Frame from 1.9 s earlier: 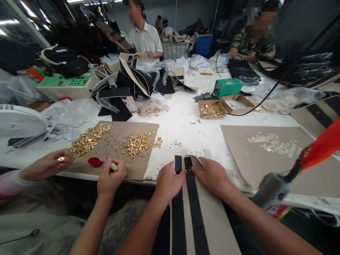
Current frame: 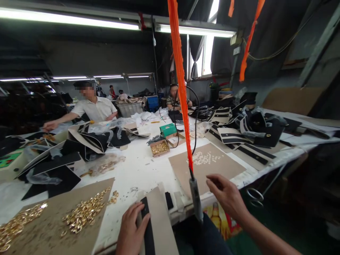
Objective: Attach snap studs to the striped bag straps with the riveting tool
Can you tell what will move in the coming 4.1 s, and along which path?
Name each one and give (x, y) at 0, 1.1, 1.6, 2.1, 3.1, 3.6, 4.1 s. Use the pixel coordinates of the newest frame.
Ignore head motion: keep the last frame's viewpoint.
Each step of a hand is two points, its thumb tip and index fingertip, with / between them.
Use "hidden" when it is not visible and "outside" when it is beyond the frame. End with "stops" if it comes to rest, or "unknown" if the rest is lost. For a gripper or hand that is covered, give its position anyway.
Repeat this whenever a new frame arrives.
beige and black striped bag panel: (157, 227) (155, 222) (156, 222) (156, 224) outside (155, 254) outside
left hand: (147, 215)/(144, 207) (147, 214)/(144, 208) (147, 214)/(144, 208) (147, 214)/(144, 208) (147, 223)/(145, 213) (151, 229)/(146, 219) (149, 225)/(145, 215)
right hand: (207, 182)/(205, 181) (201, 165)/(198, 165) (201, 163)/(200, 166) (201, 167)/(202, 170) (202, 173)/(203, 174) unknown

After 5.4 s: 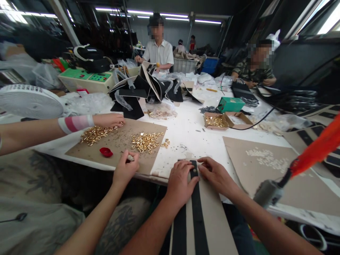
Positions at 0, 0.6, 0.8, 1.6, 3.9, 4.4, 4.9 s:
beige and black striped bag panel: (199, 216) (199, 212) (199, 216) (200, 205) (203, 221) (203, 218) (188, 188)
grey riveting tool on orange strap: (267, 195) (263, 197) (269, 199) (221, 144) (284, 204) stops
left hand: (197, 177)/(196, 169) (196, 176)/(197, 170) (196, 177)/(197, 171) (198, 178)/(198, 170) (168, 216)/(176, 206) outside/(190, 223) (110, 150)/(124, 160)
right hand: (200, 168)/(199, 165) (252, 201)/(259, 200) (258, 197)/(257, 197) (198, 149)/(201, 155) unknown

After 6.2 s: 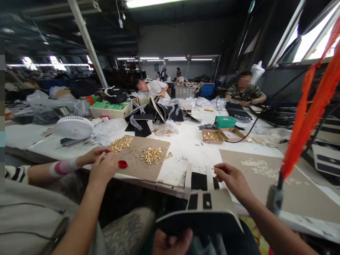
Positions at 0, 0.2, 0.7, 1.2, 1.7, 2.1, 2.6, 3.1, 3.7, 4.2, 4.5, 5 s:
beige and black striped bag panel: (217, 240) (225, 253) (209, 246) (204, 226) (208, 230) (211, 233) (216, 237) outside outside outside (222, 245) (199, 218)
right hand: (215, 169)/(214, 169) (204, 176)/(203, 178) (196, 178)/(195, 181) (195, 178)/(195, 180) (195, 178)/(192, 180) (175, 167)/(173, 165) (217, 155)/(216, 153) (248, 244)/(239, 232) (258, 249)/(241, 230) (241, 213)/(232, 211) (224, 213)/(218, 213) (202, 192)/(204, 197)

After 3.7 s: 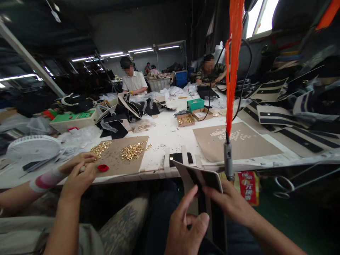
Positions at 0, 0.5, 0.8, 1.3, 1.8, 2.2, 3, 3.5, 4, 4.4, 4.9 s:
beige and black striped bag panel: (205, 202) (195, 202) (188, 199) (173, 189) (179, 194) (175, 192) (173, 184) (174, 180) (173, 177) (173, 174) (173, 172)
left hand: (205, 213)/(195, 191) (181, 178)/(178, 171) (181, 180)/(181, 178) (169, 172)/(170, 174) (175, 190)/(178, 191) (172, 184)/(174, 184) (168, 159)/(167, 158) (168, 159)/(169, 159) (168, 158)/(169, 159) (167, 158)/(168, 156) (167, 160)/(166, 156)
right hand: (202, 189)/(196, 182) (196, 172)/(193, 173) (188, 177)/(186, 179) (174, 168)/(177, 172) (171, 158)/(170, 161) (172, 158)/(170, 159) (173, 158)/(175, 161) stops

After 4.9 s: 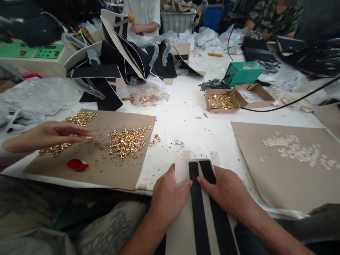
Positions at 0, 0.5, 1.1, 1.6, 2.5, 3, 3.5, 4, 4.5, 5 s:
beige and black striped bag panel: (199, 212) (204, 215) (207, 212) (204, 198) (204, 202) (202, 202) (199, 232) (202, 242) (203, 247) (202, 248)
left hand: (189, 181)/(185, 169) (190, 184)/(196, 175) (194, 187)/(195, 180) (194, 184)/(192, 176) (197, 184)/(193, 176) (195, 185)/(194, 178) (194, 193)/(196, 187) (197, 193)/(195, 187) stops
right hand: (200, 176)/(201, 177) (201, 176)/(201, 177) (209, 171)/(210, 157) (264, 226)/(247, 210) (278, 147)/(269, 142) (268, 149)/(262, 150) (279, 152)/(275, 158) outside (197, 187)/(198, 190) (196, 182)/(199, 185)

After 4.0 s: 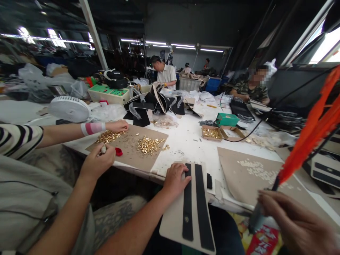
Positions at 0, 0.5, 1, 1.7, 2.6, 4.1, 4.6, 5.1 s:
grey riveting tool on orange strap: (259, 215) (259, 215) (259, 215) (262, 207) (206, 147) (238, 174) (266, 215) (266, 215)
left hand: (189, 178)/(188, 172) (190, 179)/(187, 172) (190, 179)/(187, 171) (189, 177)/(190, 171) (191, 178)/(191, 171) (190, 177)/(190, 172) (189, 178)/(190, 174) (175, 179)/(177, 174)
right hand: (246, 198)/(244, 194) (189, 171)/(190, 176) (189, 171)/(191, 174) (254, 209)/(265, 208) (191, 149)/(195, 154) (226, 171)/(227, 176) (259, 223)/(266, 210) (205, 217)/(193, 210)

